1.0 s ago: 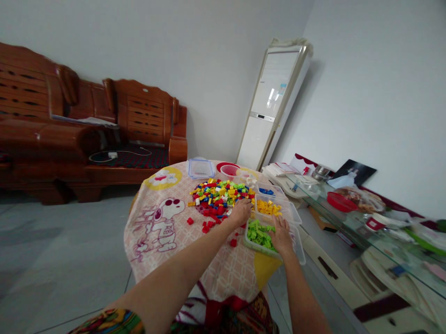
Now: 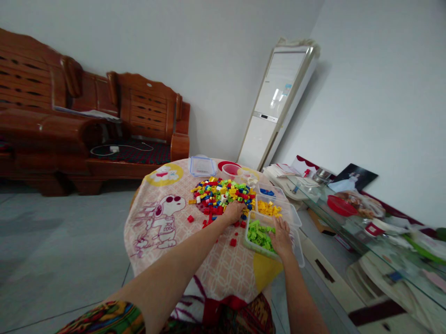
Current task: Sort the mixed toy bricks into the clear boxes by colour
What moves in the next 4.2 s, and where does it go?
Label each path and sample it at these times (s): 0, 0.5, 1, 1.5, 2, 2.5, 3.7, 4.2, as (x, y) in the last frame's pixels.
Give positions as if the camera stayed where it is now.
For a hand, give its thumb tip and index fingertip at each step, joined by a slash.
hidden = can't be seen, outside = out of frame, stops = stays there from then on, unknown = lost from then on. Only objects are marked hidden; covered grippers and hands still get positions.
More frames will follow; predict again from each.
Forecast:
left hand: (241, 213)/(245, 212) (235, 209)/(237, 209) (240, 210)/(241, 210) (242, 206)/(242, 208) (261, 219)/(265, 215) (226, 206)/(228, 207) (229, 207)/(229, 207) (258, 225)/(261, 222)

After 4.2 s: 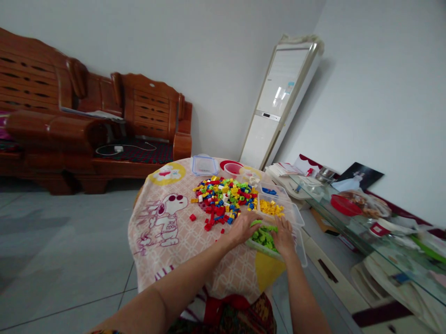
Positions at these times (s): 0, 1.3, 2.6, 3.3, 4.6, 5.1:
white brick: (200, 199) (200, 199) (200, 199) (200, 199) (200, 193) (227, 209)
left hand: (260, 224)/(263, 221) (220, 208)/(226, 204) (225, 199)/(226, 197) (247, 191)/(244, 191) (200, 198)/(203, 199) (223, 211)/(231, 208)

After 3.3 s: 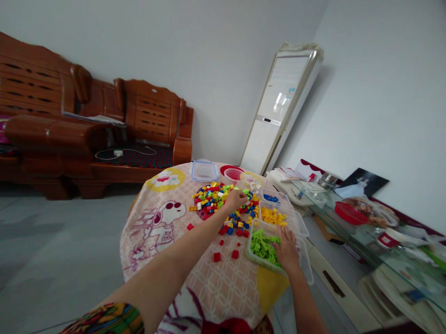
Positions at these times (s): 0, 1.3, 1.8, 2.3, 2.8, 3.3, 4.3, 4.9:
white brick: (199, 206) (199, 201) (227, 218) (249, 190) hidden hidden hidden hidden
left hand: (248, 198)/(245, 198) (199, 206)/(202, 206) (223, 220)/(231, 217) (250, 193)/(248, 190) (227, 212)/(229, 213) (226, 213)/(229, 211) (238, 219)/(237, 223) (234, 202)/(237, 199)

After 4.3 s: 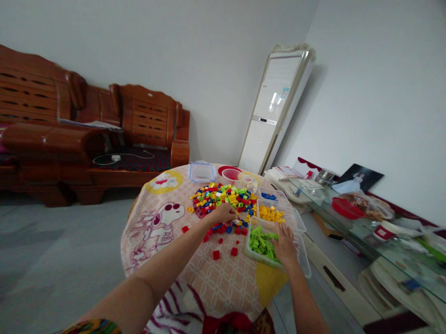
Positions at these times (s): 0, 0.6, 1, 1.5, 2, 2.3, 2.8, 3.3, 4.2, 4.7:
small white brick: hidden hidden hidden hidden (222, 208) (235, 219) (246, 192) hidden hidden hidden
left hand: (236, 217)/(236, 222) (232, 202)/(235, 198) (225, 217)/(228, 218) (226, 221)/(227, 221) (221, 209)/(223, 208) (233, 222)/(237, 223) (247, 195)/(245, 190) (211, 228)/(209, 218) (230, 232)/(233, 218) (239, 241)/(246, 240)

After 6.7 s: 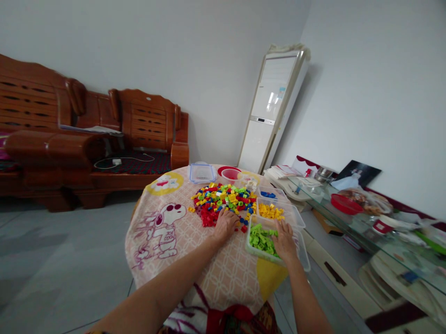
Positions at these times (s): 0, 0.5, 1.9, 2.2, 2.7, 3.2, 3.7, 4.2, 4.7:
left hand: (238, 221)/(240, 224) (238, 222)/(239, 224) (226, 221)/(228, 218) (227, 220)/(228, 220) (227, 218)/(230, 216) (228, 218)/(231, 218) (224, 219)/(230, 218) (222, 218)/(228, 216) (219, 215)/(224, 211)
right hand: (276, 236)/(275, 220) (276, 235)/(275, 220) (277, 235)/(275, 224) (278, 236)/(277, 231) (281, 209)/(282, 203) (279, 221)/(278, 214) (276, 227)/(275, 221) (272, 223)/(270, 217) (264, 219)/(261, 212)

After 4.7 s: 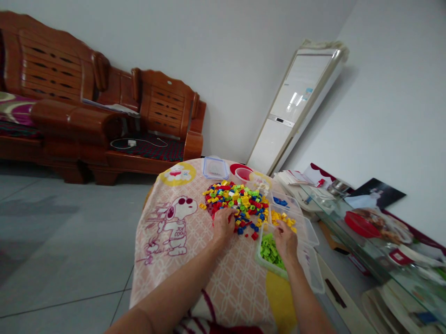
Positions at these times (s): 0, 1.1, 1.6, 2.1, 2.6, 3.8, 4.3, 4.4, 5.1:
left hand: (231, 217)/(237, 214) (222, 187)/(225, 183) (214, 188)/(215, 184) (209, 205)/(203, 205) (234, 196)/(230, 195) (264, 225)/(267, 224) (265, 225)/(266, 221) (266, 221)/(266, 217) (264, 221)/(268, 219)
right hand: (278, 229)/(275, 221) (250, 216)/(251, 220) (264, 212)/(263, 214) (288, 216)/(286, 219) (287, 217)/(282, 220) (283, 219)/(279, 221) stops

